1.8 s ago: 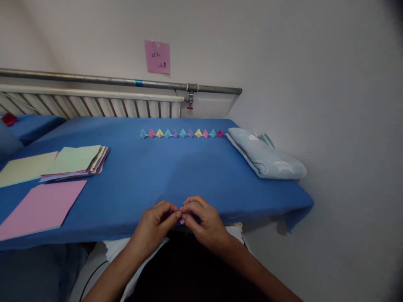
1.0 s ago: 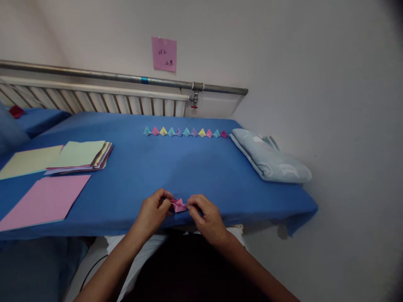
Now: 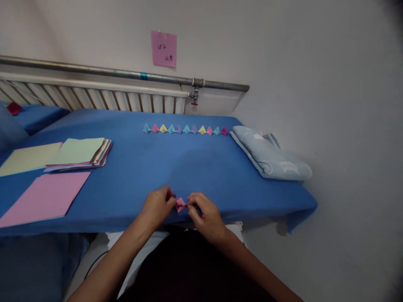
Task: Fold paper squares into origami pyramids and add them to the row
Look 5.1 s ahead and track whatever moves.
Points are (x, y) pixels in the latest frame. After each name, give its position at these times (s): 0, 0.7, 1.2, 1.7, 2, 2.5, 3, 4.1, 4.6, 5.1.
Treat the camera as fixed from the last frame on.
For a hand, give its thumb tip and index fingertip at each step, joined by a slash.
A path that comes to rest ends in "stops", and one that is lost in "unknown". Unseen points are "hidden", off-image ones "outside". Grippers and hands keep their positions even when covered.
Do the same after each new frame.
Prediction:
left hand: (173, 197)/(174, 198) (171, 198)/(178, 203) (181, 202)/(178, 203) (179, 200)/(182, 200) (180, 199)/(182, 203) (180, 201)/(181, 204) (179, 201)/(182, 203) (180, 207)/(177, 210) (176, 201)/(172, 199) (174, 195)/(176, 198)
right hand: (193, 205)/(188, 208) (197, 203)/(193, 207) (195, 203)/(192, 206) (195, 206)/(192, 208) (192, 198)/(185, 201) (186, 203)/(181, 207) (187, 207)/(181, 210) (183, 207)/(181, 210) (184, 197)/(182, 196) (182, 195)/(181, 200)

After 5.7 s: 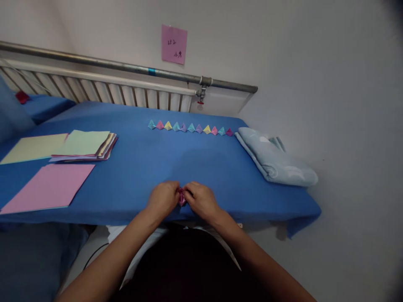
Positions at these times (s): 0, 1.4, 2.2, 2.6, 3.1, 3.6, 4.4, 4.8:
pink origami pyramid: (181, 196) (182, 196) (182, 197) (184, 200) (183, 201) (183, 201) (174, 191) (171, 191)
left hand: (176, 190)/(177, 194) (175, 204)/(179, 201) (180, 189)/(182, 188) (179, 197)/(182, 197) (173, 201)/(176, 193) (174, 200)/(175, 193) (164, 182)/(175, 181) (157, 184)/(172, 181)
right hand: (185, 190)/(183, 195) (189, 204)/(184, 200) (189, 201)/(182, 202) (197, 193)/(191, 193) (184, 198)/(181, 200) (182, 198)/(180, 198) (179, 198)/(173, 186) (198, 198)/(193, 192)

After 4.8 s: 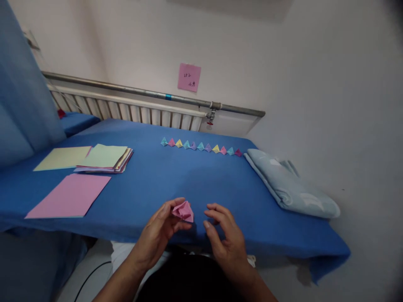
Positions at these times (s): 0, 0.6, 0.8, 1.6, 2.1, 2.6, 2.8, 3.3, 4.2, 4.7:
pink origami pyramid: (183, 211) (179, 206) (184, 197) (190, 170) (191, 170) (207, 162) (211, 158) (200, 151) stops
left hand: (170, 203)/(184, 200) (167, 188)/(183, 195) (179, 178)/(191, 190) (189, 155)/(197, 168) (191, 156)/(197, 169) (188, 156)/(193, 167) (189, 155)/(194, 167) (187, 157)/(194, 168) stops
right hand: (209, 221)/(204, 214) (201, 209)/(195, 206) (200, 197)/(194, 195) (198, 166)/(196, 167) (196, 171)/(194, 170) (209, 164)/(207, 165) (214, 159)/(212, 161) (203, 152)/(200, 152) stops

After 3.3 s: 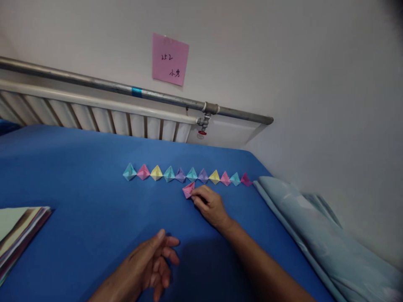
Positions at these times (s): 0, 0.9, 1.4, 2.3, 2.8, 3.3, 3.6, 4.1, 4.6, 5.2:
light green paper square: (9, 220) (9, 220) (9, 220) (9, 220) (9, 220) (9, 220) (9, 220) (9, 220) (9, 220) outside
left hand: (165, 230)/(179, 240) (163, 229)/(178, 240) (164, 227)/(178, 239) (166, 227)/(179, 241) (164, 230)/(178, 242) (178, 252)/(179, 252) (178, 270)/(175, 272) outside outside outside
right hand: (195, 195)/(190, 197) (190, 192)/(187, 192) (191, 190)/(188, 189) (190, 189)/(187, 188) (199, 194)/(193, 195) (198, 199)/(192, 194) (199, 214)/(193, 205) (197, 243)/(194, 233) (197, 246)/(196, 237) (197, 248)/(196, 236)

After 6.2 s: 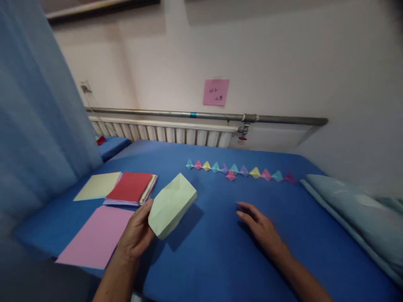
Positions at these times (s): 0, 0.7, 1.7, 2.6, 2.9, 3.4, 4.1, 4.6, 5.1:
light green paper square: (172, 206) (240, 297) (228, 286) (226, 281) (226, 276) (227, 281) (221, 287) (219, 282) (219, 282)
left hand: (157, 200)/(161, 201) (213, 300)/(223, 286) (213, 270)/(210, 251) outside/(254, 298) outside outside/(223, 294) outside outside outside
right hand: (240, 211)/(234, 205) outside (268, 292)/(258, 284) (269, 290)/(258, 285) outside/(248, 301) outside/(260, 286) outside outside outside

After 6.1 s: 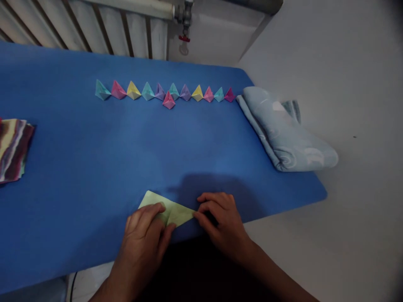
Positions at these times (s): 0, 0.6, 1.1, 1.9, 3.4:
light green paper square: (166, 208) (166, 210) (160, 205) (160, 219) (172, 240)
left hand: (169, 221)/(167, 228) (167, 222)/(168, 223) (157, 231)/(181, 217) (161, 246)/(165, 239) (145, 236)/(163, 227)
right hand: (198, 209)/(199, 214) (198, 209)/(200, 214) (197, 227)/(186, 219) (195, 242)/(181, 237) (161, 200)/(147, 190)

